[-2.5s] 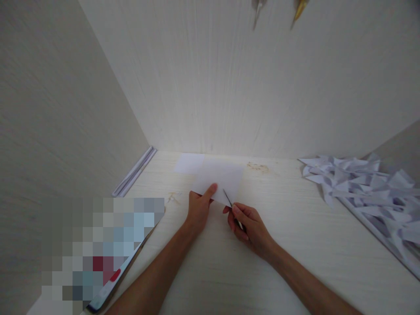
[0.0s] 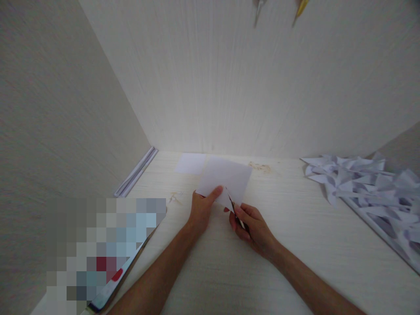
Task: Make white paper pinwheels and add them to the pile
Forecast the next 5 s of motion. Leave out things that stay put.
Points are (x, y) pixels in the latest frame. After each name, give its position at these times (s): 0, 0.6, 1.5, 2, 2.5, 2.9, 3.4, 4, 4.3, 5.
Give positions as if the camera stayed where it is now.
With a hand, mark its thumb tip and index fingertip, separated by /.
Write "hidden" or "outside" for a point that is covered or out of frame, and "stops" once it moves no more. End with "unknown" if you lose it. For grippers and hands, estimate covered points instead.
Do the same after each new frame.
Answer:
white creased paper square: (224, 180) (206, 165) (208, 165) (214, 167) (215, 166) (216, 166) (217, 167) (213, 171) (216, 172) (217, 174)
left hand: (222, 186)/(219, 186) (206, 180)/(202, 181) (219, 184)/(223, 197) (224, 187)/(228, 198) (224, 187)/(228, 198) (225, 187)/(229, 198) (226, 188)/(230, 196) (216, 183)/(216, 183) (218, 184)/(218, 181) (222, 186)/(220, 182)

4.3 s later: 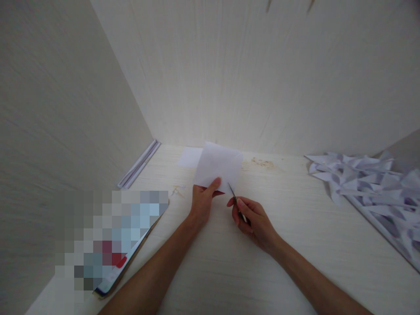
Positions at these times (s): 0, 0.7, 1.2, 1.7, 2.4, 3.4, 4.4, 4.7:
white creased paper square: (219, 166) (220, 168) (224, 170) (227, 173) (230, 175) (217, 164) stops
left hand: (221, 178)/(221, 175) (225, 180)/(223, 176) (227, 182)/(224, 179) (229, 184)/(226, 181) (232, 186)/(230, 188) (213, 175)/(207, 174) (227, 182)/(227, 187) (227, 183)/(227, 187)
right hand: (236, 199)/(230, 206) (237, 198)/(231, 205) (238, 198)/(233, 207) (239, 197)/(234, 206) (239, 196)/(239, 209) (240, 196)/(232, 202) (237, 197)/(229, 204) (237, 198)/(229, 205)

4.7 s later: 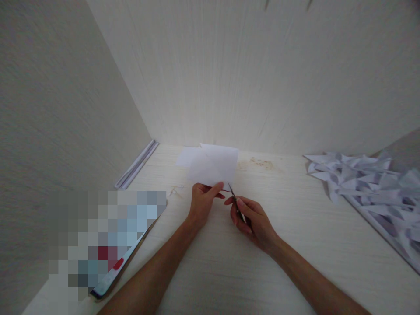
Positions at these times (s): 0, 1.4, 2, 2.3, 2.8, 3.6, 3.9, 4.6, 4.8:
white creased paper square: (214, 164) (217, 166) (218, 166) (222, 168) (224, 169) (227, 174) (228, 175) stops
left hand: (225, 183)/(226, 187) (227, 185)/(225, 185) (222, 180)/(221, 184) (226, 183)/(226, 185) (227, 183)/(226, 185) (230, 188)/(229, 193) (231, 189)/(229, 193) (232, 190)/(230, 193) (216, 177)/(214, 181)
right hand: (235, 198)/(228, 205) (235, 199)/(228, 207) (236, 199)/(229, 207) (235, 198)/(229, 205) (237, 198)/(231, 206) (237, 197)/(235, 208) stops

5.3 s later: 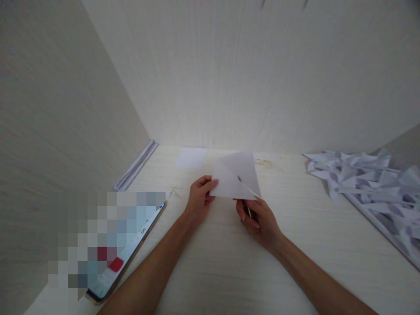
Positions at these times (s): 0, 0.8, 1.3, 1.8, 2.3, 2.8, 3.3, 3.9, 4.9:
white creased paper square: (235, 174) (218, 164) (211, 163) (213, 164) (213, 164) (214, 165) (215, 166) (214, 167) (220, 170)
small metal scissors: (245, 204) (238, 201) stops
left hand: (221, 181)/(215, 185) (226, 186)/(224, 187) (225, 183)/(223, 181) (225, 184)/(224, 182) (225, 183)/(224, 182) (226, 184)/(224, 183) (226, 185)/(223, 185) (219, 179)/(215, 173) (224, 182)/(221, 176)
right hand: (244, 196)/(239, 204) (237, 197)/(230, 204) (236, 197)/(228, 204) (236, 198)/(227, 205) (235, 198)/(227, 205) (235, 198)/(228, 206) stops

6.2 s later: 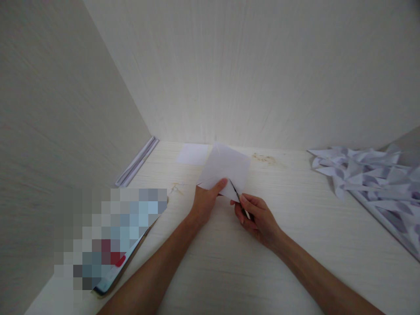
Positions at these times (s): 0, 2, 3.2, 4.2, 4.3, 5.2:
white creased paper square: (225, 171) (227, 173) (215, 167) (212, 170) (211, 169) (222, 171)
small metal scissors: (240, 199) (240, 199) (255, 190) (250, 193) (251, 192) (253, 190)
left hand: (226, 179)/(223, 173) (228, 180)/(224, 174) (218, 173)/(209, 164) (227, 180)/(219, 172) (227, 179)/(220, 172) (235, 186)/(230, 185)
right hand: (238, 196)/(233, 205) (239, 195)/(236, 205) (245, 191)/(247, 196) (235, 198)/(235, 203) (237, 196)/(237, 201) (239, 195)/(240, 198)

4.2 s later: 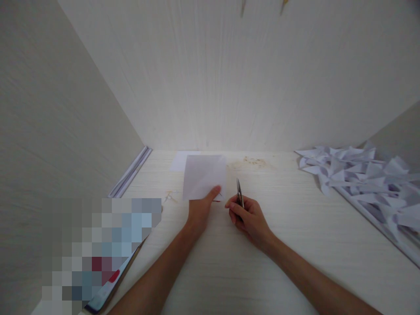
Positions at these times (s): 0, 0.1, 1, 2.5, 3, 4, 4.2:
white creased paper square: (204, 177) (203, 176) (213, 177) (198, 177) stops
small metal scissors: (240, 196) (241, 195) (243, 194) (235, 195) (228, 206) stops
left hand: (218, 185)/(211, 178) (218, 185)/(212, 178) (226, 190)/(222, 190) (213, 181)/(210, 181) (212, 180)/(211, 179) stops
right hand: (227, 202)/(227, 207) (228, 200)/(228, 205) (229, 199)/(232, 201) (234, 194)/(227, 198) (225, 202)/(222, 213) stops

